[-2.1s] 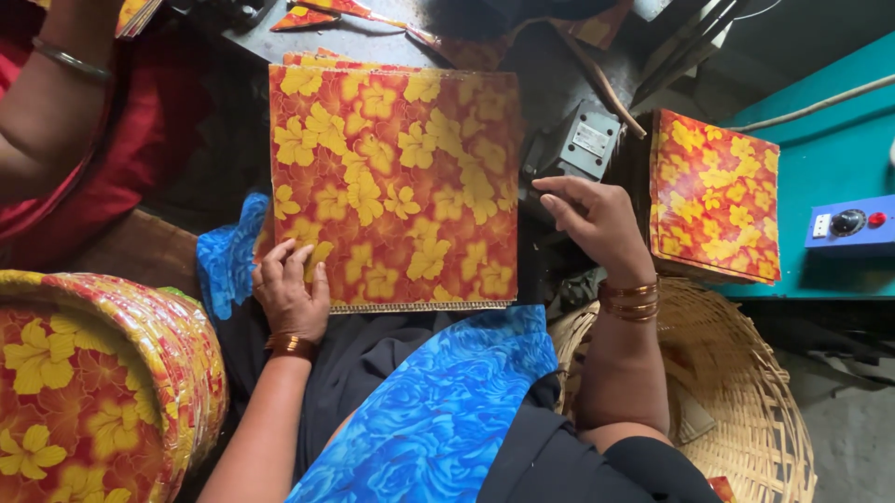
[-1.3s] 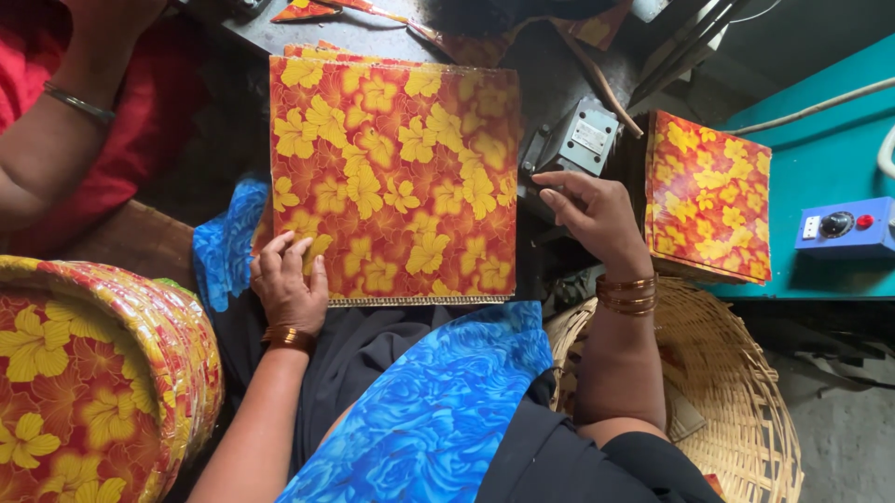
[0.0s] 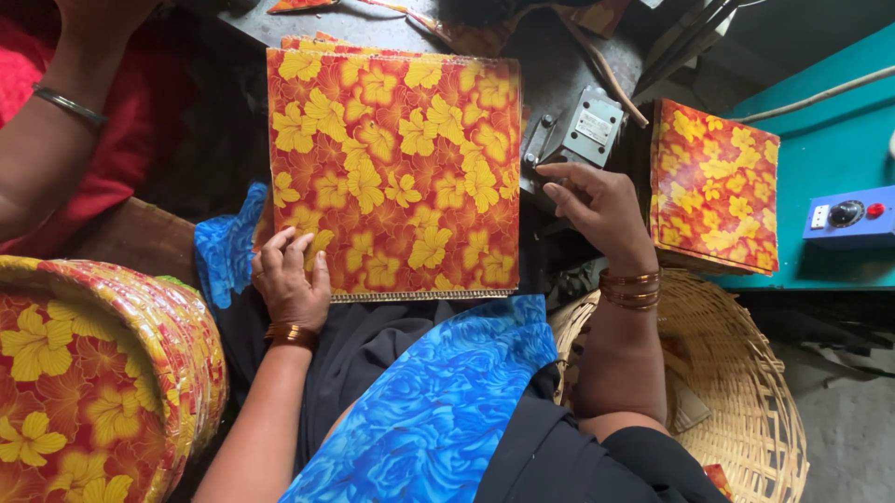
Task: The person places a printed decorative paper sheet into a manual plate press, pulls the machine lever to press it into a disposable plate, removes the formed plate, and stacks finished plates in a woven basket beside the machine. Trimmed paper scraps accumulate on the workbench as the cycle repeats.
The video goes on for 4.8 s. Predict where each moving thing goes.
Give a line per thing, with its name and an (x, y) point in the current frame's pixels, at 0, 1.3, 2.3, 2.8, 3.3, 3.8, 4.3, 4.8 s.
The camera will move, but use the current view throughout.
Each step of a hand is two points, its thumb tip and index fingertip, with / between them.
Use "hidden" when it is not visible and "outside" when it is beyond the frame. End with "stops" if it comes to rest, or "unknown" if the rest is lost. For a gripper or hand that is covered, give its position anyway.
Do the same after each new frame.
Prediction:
floral paper trimming: (406, 17) (362, 9) (694, 336) (696, 482) stops
black press lever: (554, 226) (605, 178) (605, 178) (605, 178) (583, 183) (586, 178) hidden hidden
left hand: (322, 257)/(309, 237) (309, 253)/(297, 234) (319, 267)/(308, 247) (315, 263)/(303, 242) (316, 262)/(304, 240) (324, 253)/(314, 232) (501, 47)/(493, 39) outside/(510, 0)
right hand: (549, 190)/(543, 169) (431, 59)/(441, 32) (664, 390)/(679, 406) (646, 232)/(672, 220) (599, 98)/(597, 94) (592, 95)/(595, 90) (639, 64)/(639, 71) (642, 62)/(644, 66)

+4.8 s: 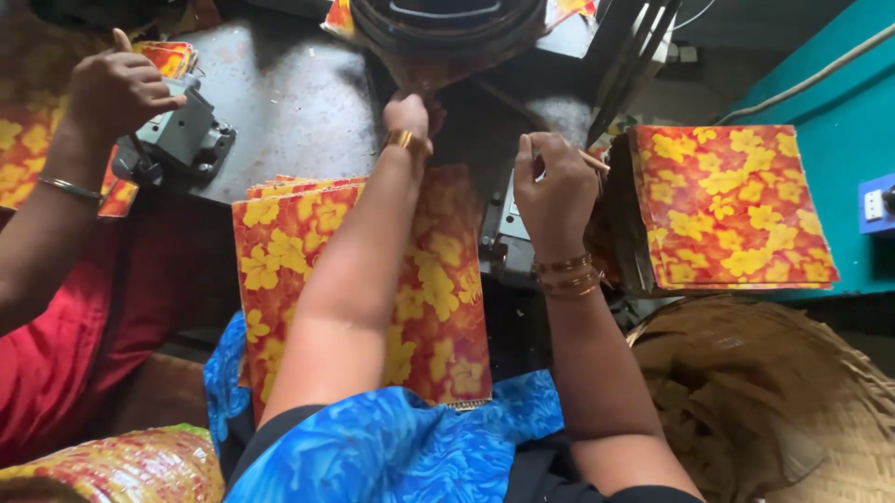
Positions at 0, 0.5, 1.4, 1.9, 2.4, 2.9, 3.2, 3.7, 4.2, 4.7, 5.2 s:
floral paper trimming with striped edge: (417, 77) (303, 159) stops
round floral paper plate: hidden (443, 35) outside (257, 212) outside outside outside stops
square floral paper sheet: (385, 293) (385, 293) (385, 293) (385, 293) (385, 293) (385, 293) (385, 293) (377, 299) (357, 323) (376, 323) (379, 323)
left hand: (419, 88)/(426, 86) (261, 183)/(246, 184) (453, 37)/(454, 28) (243, 226)/(171, 212) outside outside (220, 500)/(183, 485) (254, 431)/(231, 432) (241, 449)/(235, 437) (254, 463)/(242, 455) (264, 472)/(226, 461)
right hand: (525, 139)/(532, 140) (524, 144)/(526, 150) (522, 141)/(525, 142) (473, 150)/(481, 155) unknown

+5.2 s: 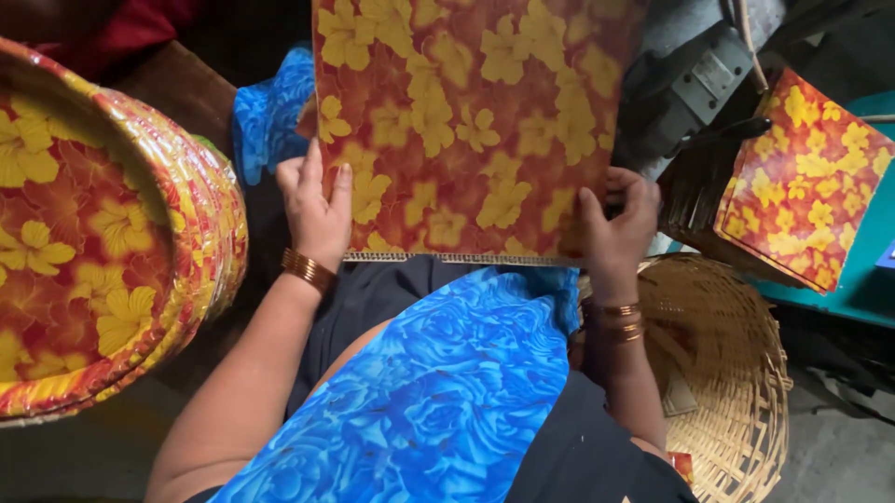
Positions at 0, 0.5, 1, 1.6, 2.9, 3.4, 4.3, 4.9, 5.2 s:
black press lever: (730, 134) (730, 134) (730, 134) (730, 134) (730, 134) (730, 134) (659, 172) stops
square floral paper sheet: (468, 119) (510, 107) (503, 130) (517, 119) outside outside hidden hidden hidden
left hand: (347, 171)/(318, 138) (419, 18)/outside outside (459, 6)/outside (376, 133)/(355, 100) stops
right hand: (586, 191)/(607, 177) (592, 23)/outside (583, 13)/(594, 6) (570, 25)/outside outside outside (685, 131)/(669, 122) (689, 121)/(675, 111) (690, 119)/(676, 109)

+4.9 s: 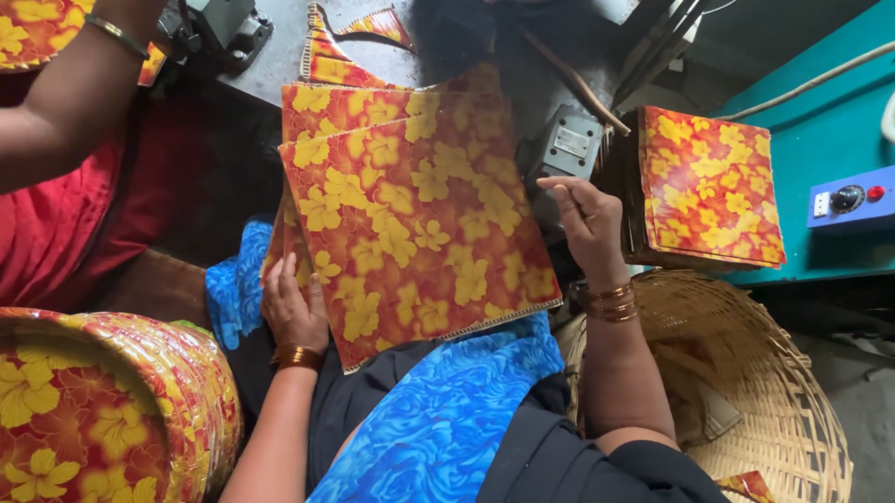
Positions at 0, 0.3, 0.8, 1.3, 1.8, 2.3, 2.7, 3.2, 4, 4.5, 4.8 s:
black press lever: (555, 232) (553, 232) (552, 233) (550, 234) (548, 234) (576, 193) (569, 201) (559, 202) (563, 201) (583, 191) hidden
left hand: (316, 277)/(290, 255) (316, 276)/(290, 255) (317, 277)/(290, 255) (321, 278)/(291, 255) (325, 278)/(290, 256) (329, 281)/(298, 257) (329, 281)/(302, 257) (327, 285)/(300, 262) (330, 277)/(303, 254) (391, 205)/(370, 167) (487, 54)/(467, 53)
right hand: (558, 186)/(545, 180) (558, 184)/(545, 179) (559, 186)/(545, 180) (557, 188)/(544, 182) (555, 187)/(544, 181) (610, 150)/(608, 143) (588, 133)/(584, 127) (589, 128)/(588, 119) (592, 128)/(591, 119) (580, 117)/(584, 121) (597, 105)/(598, 107)

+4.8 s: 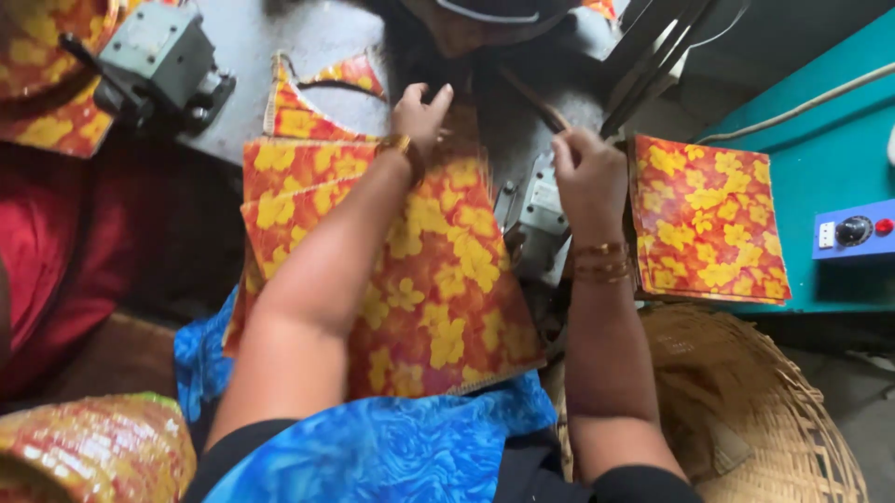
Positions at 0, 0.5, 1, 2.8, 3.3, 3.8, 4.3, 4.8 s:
square floral paper sheet: (413, 286) (413, 286) (413, 286) (413, 286) (413, 286) (413, 286) (360, 307) (309, 267)
floral paper trimming: (459, 35) (411, 39) (220, 124) (464, 186) (559, 360) outside hidden hidden
round floral paper plate: hidden hidden (465, 7) hidden outside outside stops
left hand: (448, 86)/(430, 84) (414, 61)/(421, 61) (219, 134)/(221, 147) unknown
right hand: (558, 138)/(559, 140) (564, 140)/(566, 134) (546, 139)/(549, 130) (515, 199)/(524, 190) unknown

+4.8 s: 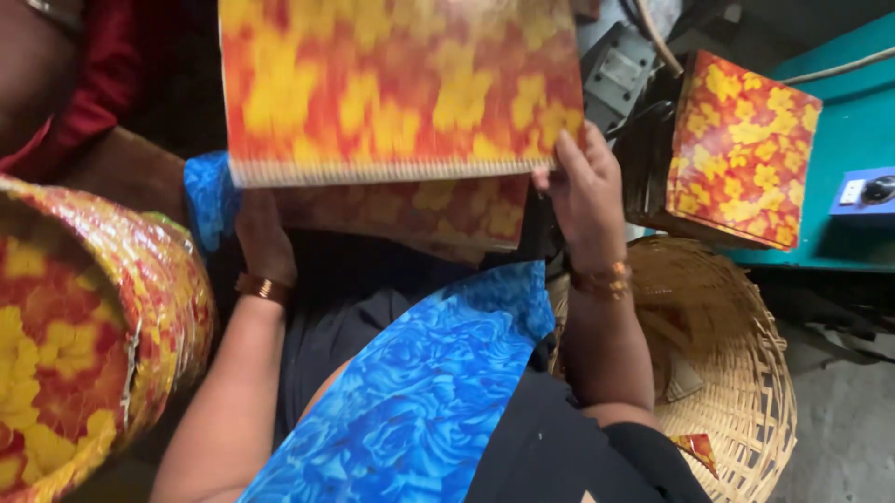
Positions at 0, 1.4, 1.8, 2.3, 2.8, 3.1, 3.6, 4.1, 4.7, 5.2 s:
black press lever: (637, 104) (637, 104) (616, 131) (592, 172) (589, 175) (587, 175) (580, 176) (581, 175) (580, 175) (603, 145)
square floral paper sheet: (403, 77) outside stops
left hand: (262, 187)/(285, 177) (324, 198)/(321, 189) (325, 201)/(321, 192) (325, 203)/(321, 195) (325, 205)/(322, 194) (324, 206)/(321, 195) (324, 207)/(322, 196) (323, 208)/(321, 197) (323, 208)/(321, 198) (322, 207)/(315, 191)
right hand: (560, 135)/(550, 117) outside (575, 89)/(538, 77) (549, 139)/(518, 114) (552, 135)/(522, 108) (550, 134)/(523, 105) (550, 133)/(525, 104) (551, 129)/(525, 98) (551, 127)/(526, 96) (636, 54)/(636, 37)

